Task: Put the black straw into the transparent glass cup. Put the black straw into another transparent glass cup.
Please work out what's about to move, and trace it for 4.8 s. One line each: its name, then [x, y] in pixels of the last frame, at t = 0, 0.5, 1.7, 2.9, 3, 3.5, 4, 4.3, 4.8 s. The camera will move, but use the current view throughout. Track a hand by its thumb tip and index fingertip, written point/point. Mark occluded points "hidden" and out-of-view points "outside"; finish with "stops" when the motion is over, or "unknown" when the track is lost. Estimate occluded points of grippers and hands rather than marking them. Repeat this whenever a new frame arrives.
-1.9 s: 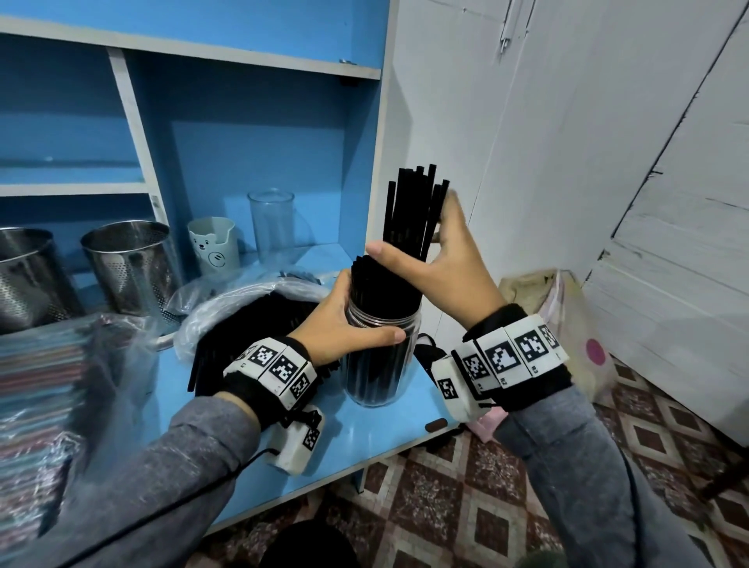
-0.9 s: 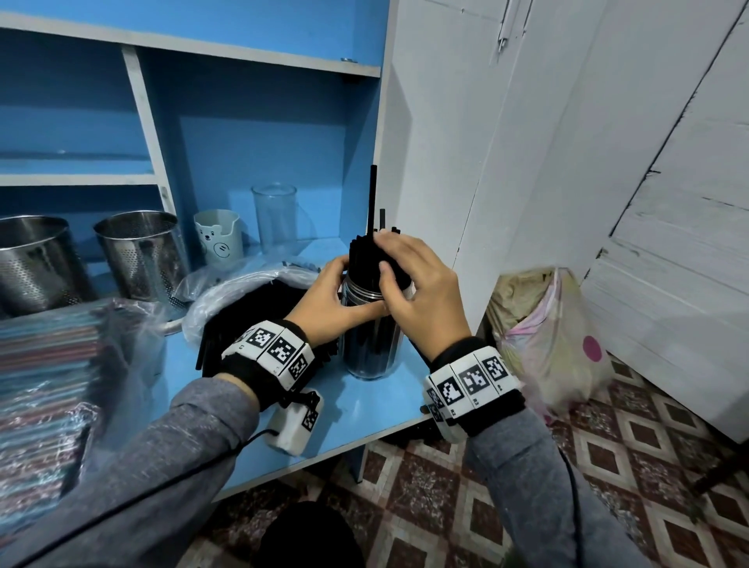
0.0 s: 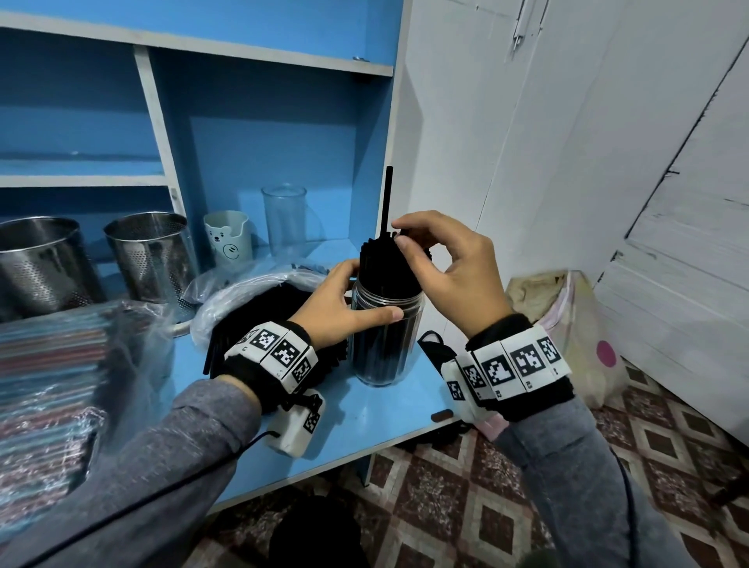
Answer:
clear glass jar: [385, 337] [382, 338] [383, 338] [360, 242] [341, 196] [332, 202] [327, 217] stops
bunch of black straws: [389, 287] [384, 288] [385, 288] [367, 197] [355, 153] [340, 173] [334, 190] stops
left hand: [398, 310]/[376, 265] [401, 310]/[372, 265] [393, 312]/[372, 264] [308, 234]/[302, 214] [259, 203]/[244, 182] [194, 224]/[132, 205] [194, 234]/[139, 219] stops
right hand: [405, 239]/[399, 223] [398, 239]/[404, 245] [388, 238]/[388, 208] [346, 223]/[381, 180] [331, 169]/[374, 138] [317, 172]/[360, 169] [314, 193]/[355, 191] [307, 146]/[346, 140] [265, 190]/[312, 189]

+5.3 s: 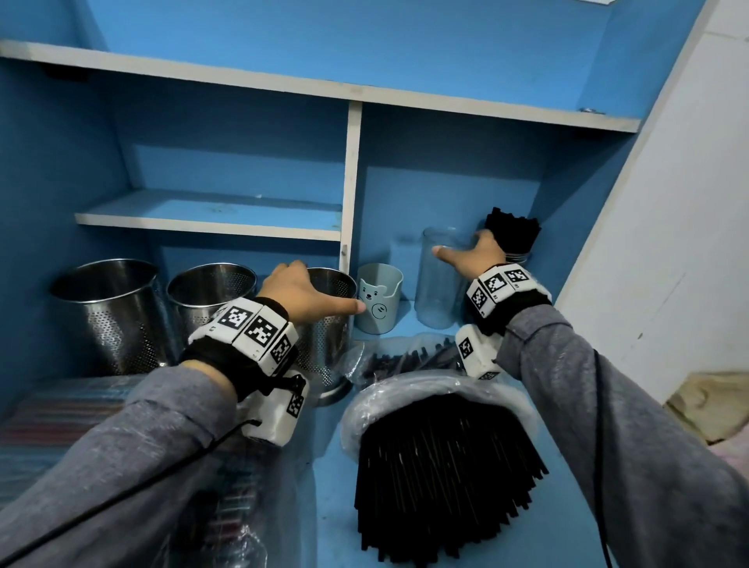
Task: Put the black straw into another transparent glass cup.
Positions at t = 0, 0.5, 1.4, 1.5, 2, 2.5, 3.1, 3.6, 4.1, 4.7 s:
tall transparent cup: [441, 279] [564, 264] [647, 535] [671, 547] stops
bunch of black straws: hidden hidden hidden hidden hidden [424, 443] [445, 442] [509, 475] [621, 465] [578, 509]
left hand: [366, 302]/[308, 275] [418, 325]/[426, 328] [385, 388]/[427, 389] [384, 391]/[425, 397] [387, 392]/[410, 390] [387, 392]/[412, 386] [393, 392]/[412, 381] [500, 515]/[517, 426] [642, 502]/[627, 509] [623, 545]/[598, 544]
right hand: [435, 247]/[475, 237] [553, 227]/[603, 198] [600, 466]/[636, 387] [603, 425]/[647, 356] [386, 453]/[397, 447] [416, 455]/[394, 430] [444, 449]/[419, 424] [533, 533]/[486, 486] [695, 461]/[674, 394] [600, 524]/[614, 395]

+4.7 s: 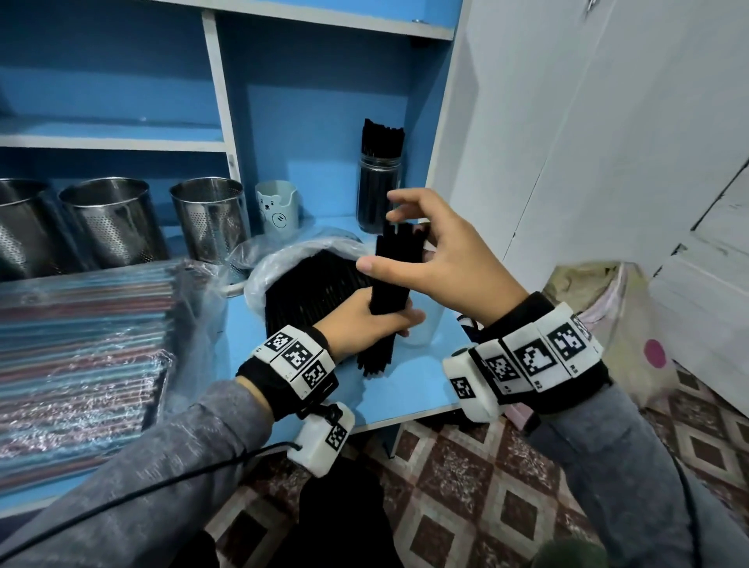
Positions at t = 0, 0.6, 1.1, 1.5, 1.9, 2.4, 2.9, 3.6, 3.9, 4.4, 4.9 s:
tall transparent cup: [426, 319] [426, 319] [425, 294] [425, 290] [393, 287] stops
bunch of black straws: [390, 295] [490, 156] [436, 255] [420, 274] [426, 269] [426, 269] [426, 269] [426, 269] [426, 269] hidden hidden
bunch of black straws: hidden hidden hidden hidden hidden hidden [331, 296] [335, 291] [351, 293] [384, 278] [399, 311]
left hand: [421, 315]/[409, 320] [455, 240]/[418, 185] [442, 288]/[425, 240] [446, 292]/[420, 235] [295, 228]/[305, 216] [271, 274]/[290, 258] [273, 273]/[291, 254] [272, 273]/[290, 252] [280, 271]/[287, 250] [385, 298]/[386, 271] [431, 334]/[423, 327]
right hand: [360, 261]/[383, 201] [447, 142]/[459, 153] [408, 245]/[423, 243] [403, 237]/[415, 216] [336, 201]/[335, 203] [315, 302]/[319, 271] [334, 296]/[323, 289] [334, 292]/[320, 277] [344, 302]/[329, 286] [375, 303]/[343, 262] [375, 241]/[369, 237]

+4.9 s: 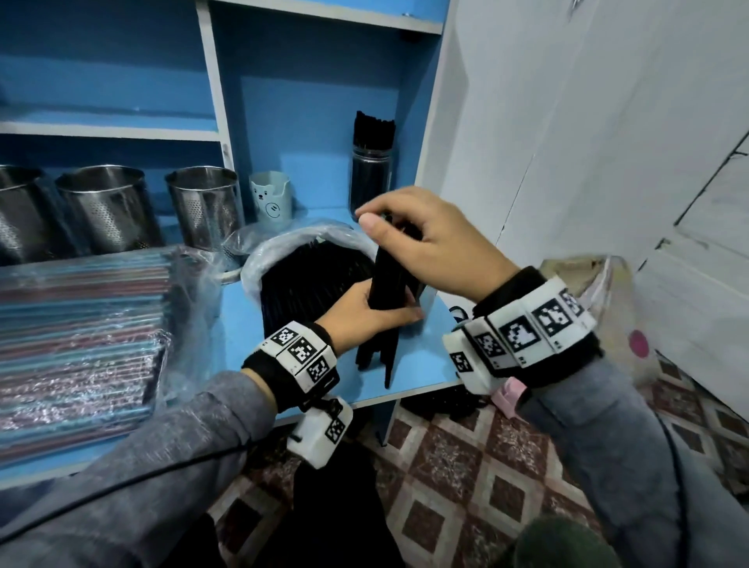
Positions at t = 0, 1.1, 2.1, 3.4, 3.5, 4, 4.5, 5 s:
tall transparent cup: [380, 261] [380, 261] [413, 280] [406, 277] stops
bunch of black straws: [389, 293] [404, 250] [432, 220] [422, 244] stops
bunch of black straws: hidden hidden hidden hidden hidden [306, 289] [320, 281] [356, 287]
left hand: [419, 313]/[411, 307] [412, 284]/[413, 291] [440, 272]/[424, 227] [263, 261]/[290, 245] [258, 263]/[286, 247] [263, 262]/[284, 243] [260, 263]/[286, 242] [354, 313]/[366, 253]
right hand: [365, 221]/[360, 218] [359, 272]/[374, 245] [409, 196]/[419, 206] [276, 303]/[290, 277] [277, 305]/[285, 272] [301, 298]/[287, 284] [315, 285]/[299, 272] [364, 303]/[336, 290]

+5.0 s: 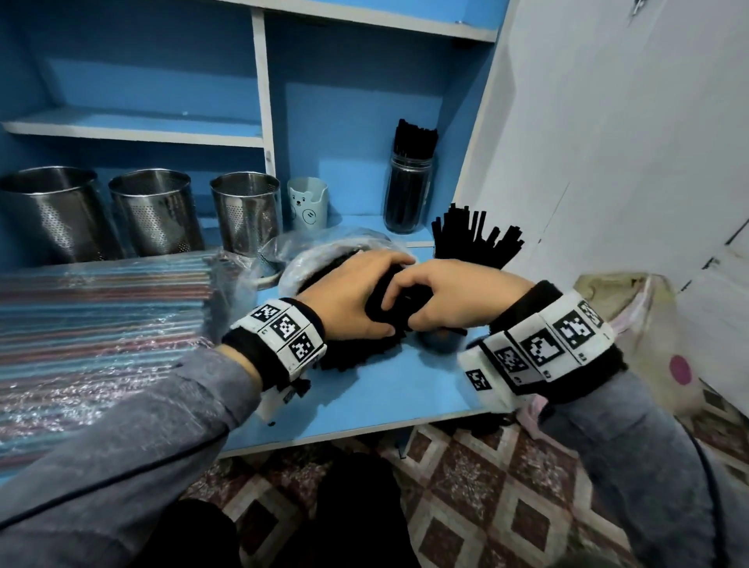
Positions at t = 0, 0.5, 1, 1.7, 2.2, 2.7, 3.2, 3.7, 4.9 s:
tall transparent cup: [445, 333] [445, 333] [445, 333] [461, 307] [460, 302] [461, 301] [463, 301] [457, 310] [457, 310]
bunch of black straws: [396, 302] [447, 278] [426, 295] [560, 167] [499, 214] [478, 249] [475, 254] [465, 260] [465, 260]
left hand: [394, 330]/[409, 269] [465, 304]/[450, 310] [455, 310]/[445, 325] [503, 288]/[438, 205] [491, 296]/[475, 245] [492, 295]/[475, 248] [490, 297]/[473, 251] [460, 266]/[427, 211] [305, 258]/[318, 255]
right hand: [409, 322]/[379, 308] [451, 222]/[435, 193] [420, 268]/[429, 209] [513, 170]/[518, 177] [463, 207]/[477, 207] [458, 199]/[470, 157] [456, 205]/[449, 172] [455, 184]/[453, 166] [340, 305]/[322, 297]

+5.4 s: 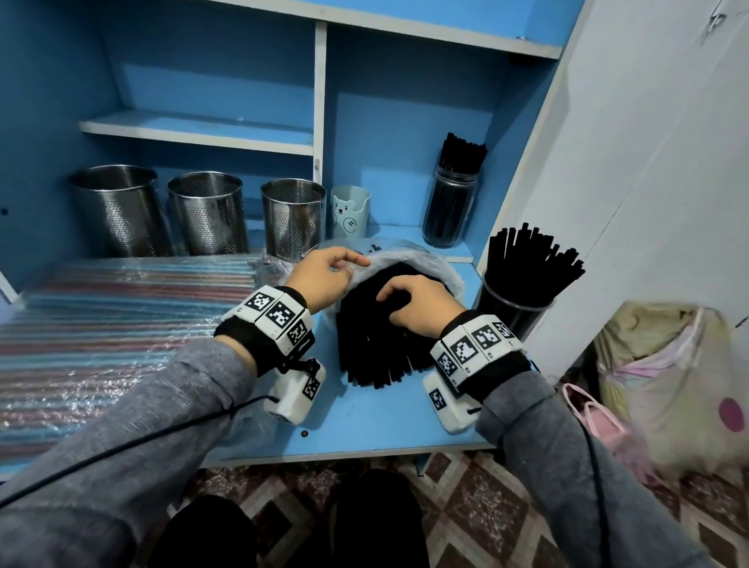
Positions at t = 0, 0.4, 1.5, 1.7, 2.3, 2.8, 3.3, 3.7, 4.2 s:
tall transparent cup: [506, 316] [506, 316] [506, 316] [506, 316] [506, 316] [500, 334] stops
bunch of black straws: [393, 306] [425, 320] [470, 333] [472, 320] [612, 223] [606, 204] [592, 207] [540, 258] [529, 283]
left hand: [348, 270]/[370, 265] [408, 345]/[438, 285] [495, 366]/[484, 366] [496, 340]/[486, 359] [557, 293]/[498, 219] [544, 317]/[514, 268] [543, 319]/[518, 264] [549, 318]/[528, 270] [549, 317]/[520, 267]
right hand: [394, 316]/[377, 300] [437, 350]/[410, 333] [466, 286]/[457, 264] [466, 290]/[485, 222] [579, 197]/[582, 205] [585, 177]/[592, 187] [574, 185]/[582, 196] [515, 225]/[555, 187] [533, 214]/[523, 201]

